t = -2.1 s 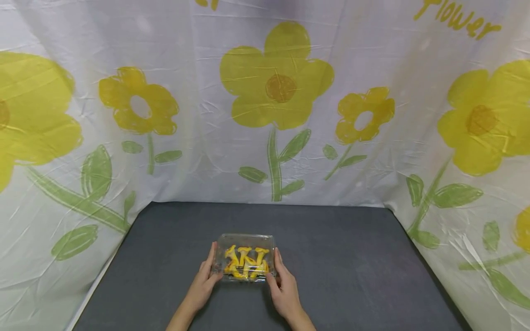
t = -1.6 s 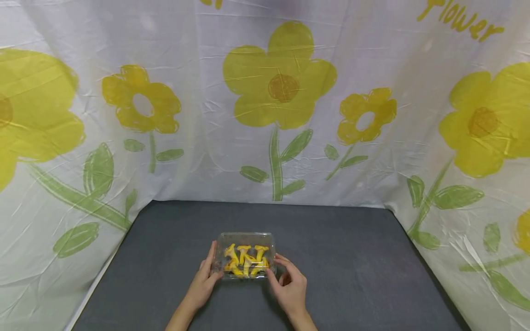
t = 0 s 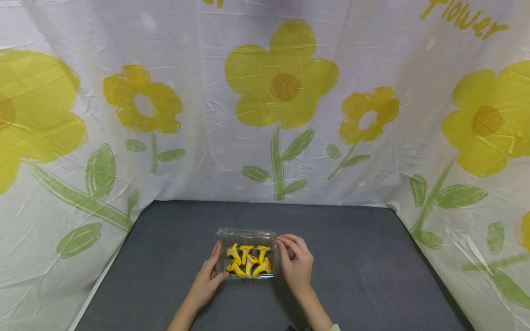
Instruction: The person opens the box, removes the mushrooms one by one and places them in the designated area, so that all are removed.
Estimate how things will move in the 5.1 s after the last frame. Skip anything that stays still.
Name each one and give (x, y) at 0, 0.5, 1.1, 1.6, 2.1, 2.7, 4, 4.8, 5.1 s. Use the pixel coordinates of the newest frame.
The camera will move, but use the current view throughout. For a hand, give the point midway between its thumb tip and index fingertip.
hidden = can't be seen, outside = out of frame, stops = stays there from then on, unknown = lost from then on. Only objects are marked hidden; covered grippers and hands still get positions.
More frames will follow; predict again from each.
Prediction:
right hand: (273, 240) (274, 224) (274, 202) (271, 199) (272, 213) (271, 216) (274, 223) (260, 243) (258, 245)

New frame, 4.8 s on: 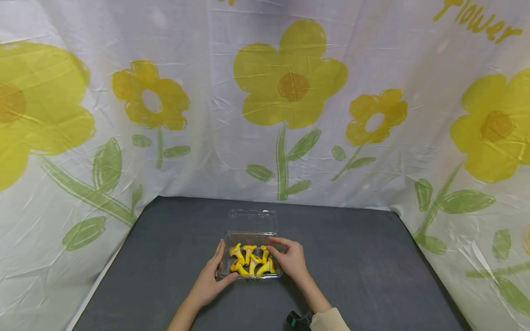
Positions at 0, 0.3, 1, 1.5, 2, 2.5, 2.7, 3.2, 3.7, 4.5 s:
yellow chanterelle mushroom: (266, 252) (266, 252) (265, 252) (265, 250) (266, 246) (266, 241) (271, 238) (290, 230) (291, 237) (292, 236)
right hand: (262, 242) (260, 244) (261, 248) (261, 246) (263, 241) (265, 236) (269, 233) (289, 227) stops

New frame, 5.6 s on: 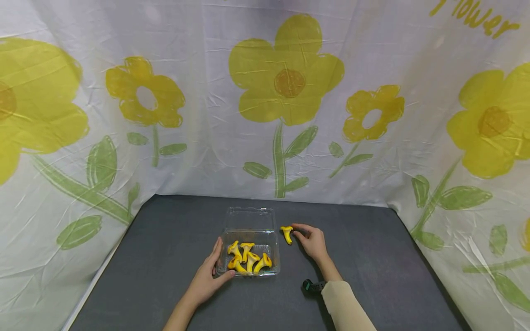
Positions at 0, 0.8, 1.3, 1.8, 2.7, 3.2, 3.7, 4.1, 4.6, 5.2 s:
yellow chanterelle mushroom: (263, 262) (263, 262) (263, 262) (263, 262) (263, 262) (262, 263) (264, 262) (264, 260) (266, 254) (268, 247)
right hand: (287, 229) (292, 226) (284, 230) (269, 242) (259, 256) (258, 258) (261, 257) (262, 254) (264, 248) (266, 242)

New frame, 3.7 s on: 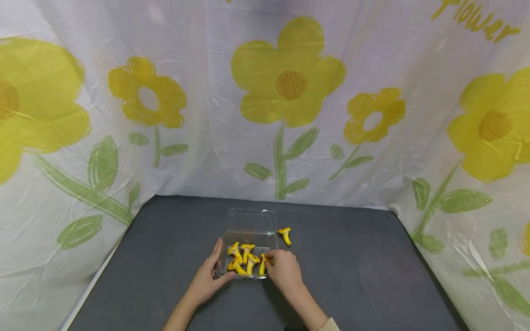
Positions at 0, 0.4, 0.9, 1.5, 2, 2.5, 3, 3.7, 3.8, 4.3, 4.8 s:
yellow chanterelle mushroom: (263, 264) (264, 262) (266, 255) (268, 248) (280, 241) (296, 233) (302, 232) (297, 236) stops
right hand: (260, 258) (262, 255) (264, 250) (267, 243) (279, 237) (295, 229) (301, 228) (296, 230) stops

